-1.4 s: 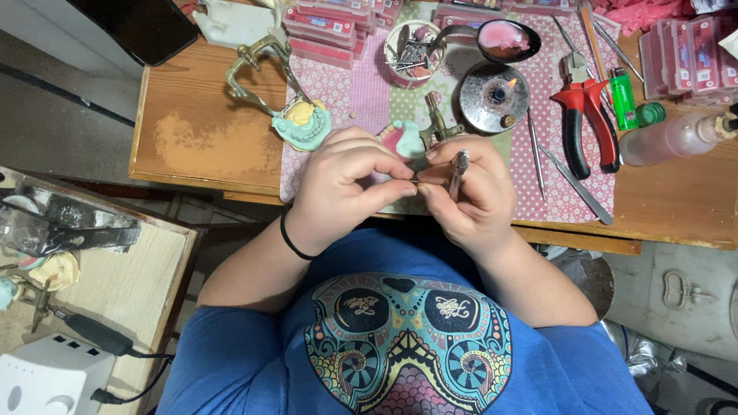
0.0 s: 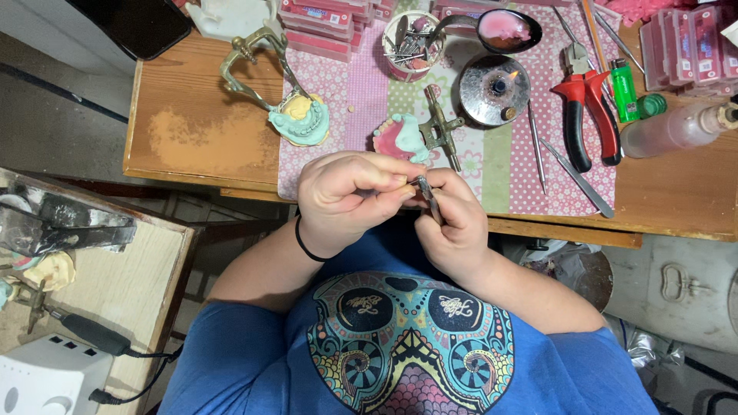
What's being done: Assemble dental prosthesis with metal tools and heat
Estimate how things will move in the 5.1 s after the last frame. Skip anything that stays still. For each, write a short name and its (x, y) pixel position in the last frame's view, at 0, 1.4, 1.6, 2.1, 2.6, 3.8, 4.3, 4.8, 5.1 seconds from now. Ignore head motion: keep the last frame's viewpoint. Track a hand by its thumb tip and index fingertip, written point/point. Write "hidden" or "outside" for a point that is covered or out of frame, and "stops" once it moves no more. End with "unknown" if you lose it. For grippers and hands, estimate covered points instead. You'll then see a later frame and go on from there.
small steel pliers: (429, 198) (438, 208) (440, 210) (439, 220) (440, 198) (467, 159) stops
small wire clasp: (413, 182) (429, 207) (430, 209) (429, 217) (420, 196) (409, 159) (409, 156) hidden hidden
left hand: (419, 188)/(407, 185) (432, 217)/(430, 207) (435, 216)/(432, 209) (430, 214)/(425, 211) (420, 203)/(416, 199) (407, 161)/(403, 160) (401, 158)/(399, 163) (399, 157)/(391, 164) (400, 155)/(389, 163)
right hand: (424, 205)/(405, 198) (418, 201)/(419, 203) (420, 205)/(422, 207) (420, 207)/(423, 231) (419, 203)/(419, 205) (435, 185)/(435, 176) stops

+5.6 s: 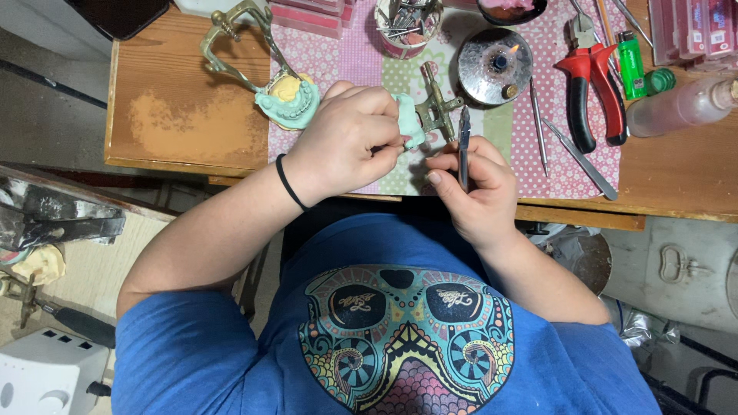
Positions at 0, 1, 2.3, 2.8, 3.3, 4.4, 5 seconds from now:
small steel pliers: (464, 145) (467, 155) (459, 132) (426, 190) (428, 202) (433, 196) (469, 130)
small wire clasp: hidden (415, 153) (417, 178) (408, 176) (411, 193) hidden (425, 183)
left hand: (398, 144)/(386, 152) (410, 155)/(399, 160) (418, 174)/(412, 170) (410, 182)/(405, 171) (412, 191)/(409, 190) (410, 189)/(414, 184) (421, 181)/(421, 181)
right hand: (429, 172)/(432, 161) (435, 177)/(433, 172) (423, 183)/(427, 173) (410, 208)/(391, 204) (416, 215)/(404, 222) (415, 192)/(405, 191) (432, 183)/(437, 181)

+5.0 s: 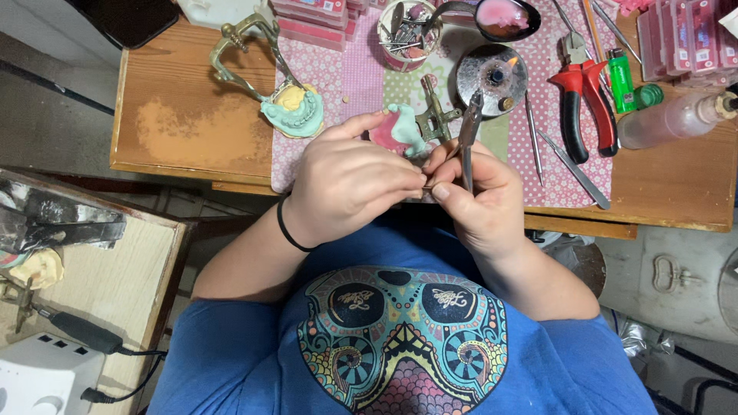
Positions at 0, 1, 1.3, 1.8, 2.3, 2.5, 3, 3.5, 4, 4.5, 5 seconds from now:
small steel pliers: (468, 136) (427, 177) (424, 179) (424, 179) (424, 178) (424, 178) (425, 178) (429, 177) (430, 176) (430, 190) (432, 197)
small wire clasp: (426, 187) (405, 160) (404, 158) (403, 159) (404, 157) (404, 157) (405, 158) (410, 156) (415, 155) (415, 165) (416, 175)
left hand: (423, 184)/(422, 184) (402, 163)/(390, 164) (402, 163)/(390, 164) (402, 162)/(390, 163) (403, 162)/(391, 163) (403, 161)/(391, 162) (405, 163)/(390, 164) (404, 163)/(396, 156) (409, 163)/(414, 151) (411, 173)/(417, 160) (410, 179)/(413, 164)
right hand: (432, 186)/(437, 185) (426, 218)/(399, 183) (427, 215)/(398, 189) (427, 213)/(400, 189) (429, 212)/(399, 189) (430, 211)/(400, 190) (430, 209)/(400, 192) (432, 205)/(404, 192) (432, 200)/(407, 191) (428, 211)/(407, 214) (426, 215)/(408, 225)

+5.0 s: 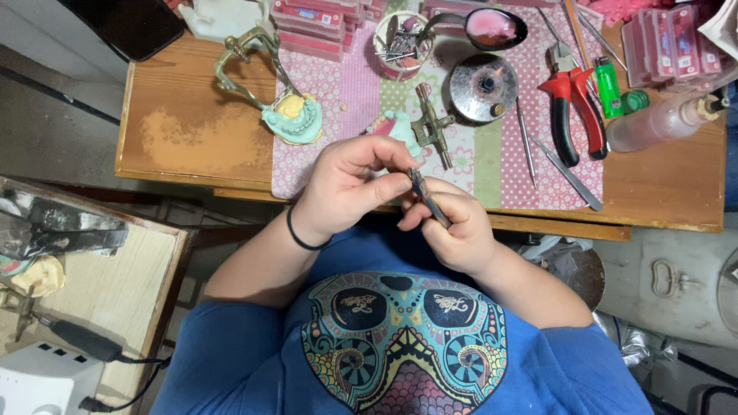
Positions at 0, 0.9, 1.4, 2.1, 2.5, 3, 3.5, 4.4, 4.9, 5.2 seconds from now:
small steel pliers: (427, 198) (421, 189) (432, 182) (475, 150) (460, 179) (453, 167) (425, 196) (421, 198) (424, 201) (433, 190)
small wire clasp: (411, 176) (403, 173) (407, 164) (422, 163) (417, 169) (410, 181) (409, 186) (410, 191) (413, 194) (416, 181)
left hand: (405, 179)/(407, 165) (400, 167)/(402, 169) (396, 157)/(405, 156) (409, 158)/(409, 147) (413, 175)/(414, 169) (408, 186)/(406, 188) (403, 190)/(397, 197) (410, 192)/(397, 201) (412, 193)/(403, 203) (409, 199)/(417, 171)
right hand: (421, 216)/(404, 225) (423, 205)/(400, 207) (415, 203)/(401, 184) (424, 169)/(434, 163) (418, 170)/(428, 170) (410, 184)/(416, 170) (415, 195)/(414, 205) (415, 193)/(406, 203) (418, 194)/(407, 211) (431, 183)/(412, 198)

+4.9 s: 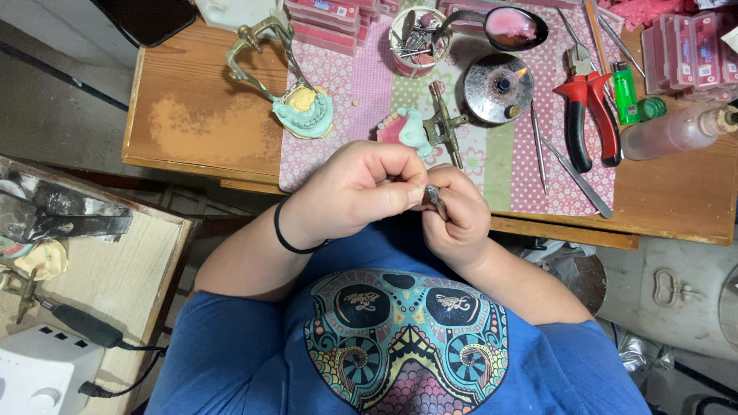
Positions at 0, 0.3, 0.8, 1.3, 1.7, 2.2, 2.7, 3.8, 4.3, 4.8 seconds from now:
small steel pliers: (436, 201) (446, 190) (444, 185) (441, 187) (448, 201) (450, 215) (495, 177) (559, 129) stops
small wire clasp: (424, 193) (427, 179) (427, 169) (426, 167) (430, 185) (436, 202) (438, 152) (433, 138) (426, 149) (418, 136)
left hand: (426, 191)/(416, 201) (422, 198)/(432, 170) (425, 171)/(426, 164) (421, 164)/(424, 161) (426, 177)/(430, 181) (432, 195)/(433, 202) (429, 151)/(433, 146) (427, 134)/(427, 127) (430, 149)/(431, 145) (421, 139)/(426, 130)
right hand: (428, 193)/(417, 210) (443, 182)/(423, 197) (446, 177)/(433, 190) (441, 193)/(422, 199) (433, 212)/(429, 233) (435, 244)/(443, 257) (475, 199)/(463, 182) (490, 154)/(495, 148) (430, 148)/(430, 145) (424, 142)/(437, 143)

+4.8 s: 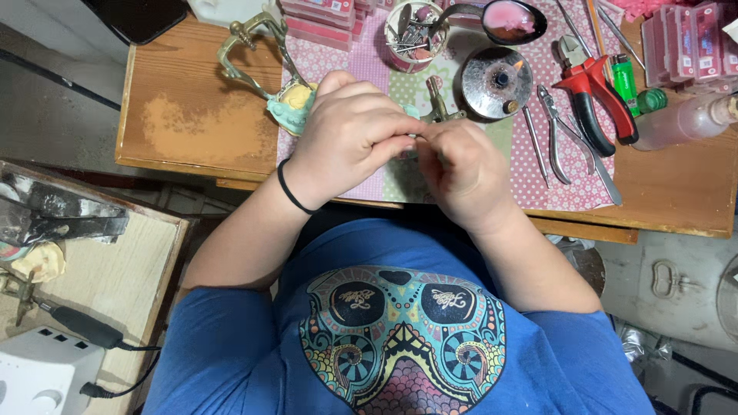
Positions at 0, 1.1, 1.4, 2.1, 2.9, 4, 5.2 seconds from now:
small wire clasp: (416, 136) (421, 157) (411, 161) (412, 160) (413, 156) (411, 153) hidden
left hand: (419, 140)/(424, 130) (402, 139)/(403, 133) (412, 169)/(403, 146) (412, 154)/(404, 149) (410, 150)/(402, 148) (409, 149)/(405, 149) (406, 145)/(398, 151)
right hand: (422, 142)/(435, 143) (429, 159)/(429, 159) (417, 163)/(420, 169) (422, 160)/(432, 162) (426, 154)/(426, 137) (418, 149)/(422, 139) (417, 152)/(420, 141)

